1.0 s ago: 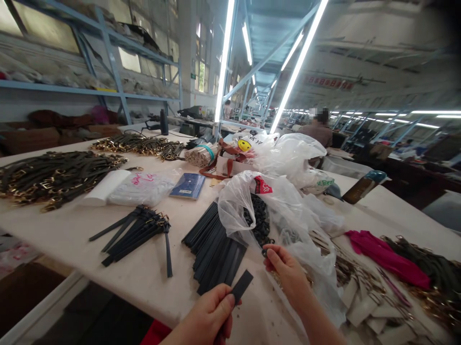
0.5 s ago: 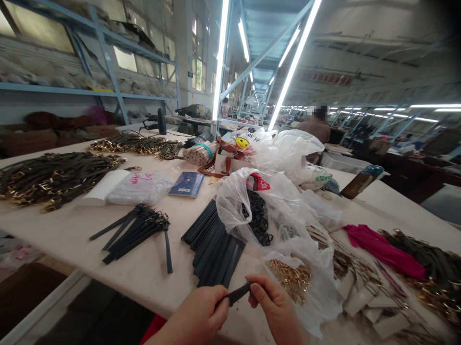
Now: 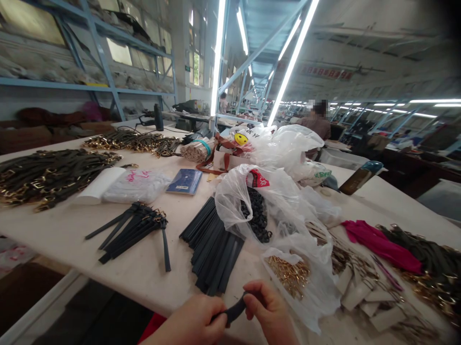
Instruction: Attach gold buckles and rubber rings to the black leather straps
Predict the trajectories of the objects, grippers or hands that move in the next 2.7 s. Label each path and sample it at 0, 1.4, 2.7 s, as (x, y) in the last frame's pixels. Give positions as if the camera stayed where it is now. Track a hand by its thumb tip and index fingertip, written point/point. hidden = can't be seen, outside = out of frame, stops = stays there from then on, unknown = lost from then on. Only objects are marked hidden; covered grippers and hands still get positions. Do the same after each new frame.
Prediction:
black leather strap: (233, 311) (241, 305) (230, 297)
left hand: (226, 315)/(226, 337) (230, 322)/(234, 287) (239, 310)/(234, 313)
right hand: (245, 294)/(246, 293) (239, 308)/(234, 307) (248, 318)/(241, 311)

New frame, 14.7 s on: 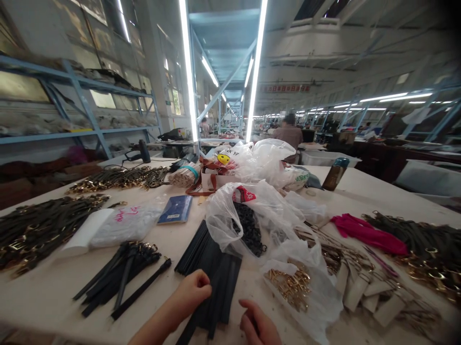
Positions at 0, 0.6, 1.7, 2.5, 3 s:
black leather strap: hidden (225, 301) (215, 313) (218, 308) (222, 313)
small black rubber ring: hidden hidden (253, 240) (230, 289) (231, 297)
left hand: (206, 289)/(208, 289) (229, 311)/(235, 308) (218, 323)/(222, 305) (220, 314)/(225, 316) (222, 318)/(222, 329)

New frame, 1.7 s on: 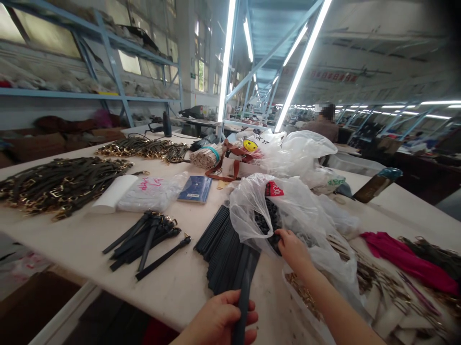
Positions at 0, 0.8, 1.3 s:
small black rubber ring: (277, 237) (261, 285) (259, 293)
left hand: (246, 317)/(250, 299) (251, 309)/(251, 309) (248, 311)/(245, 320)
right hand: (283, 241)/(276, 235) (267, 285)/(259, 287) (264, 292)/(259, 293)

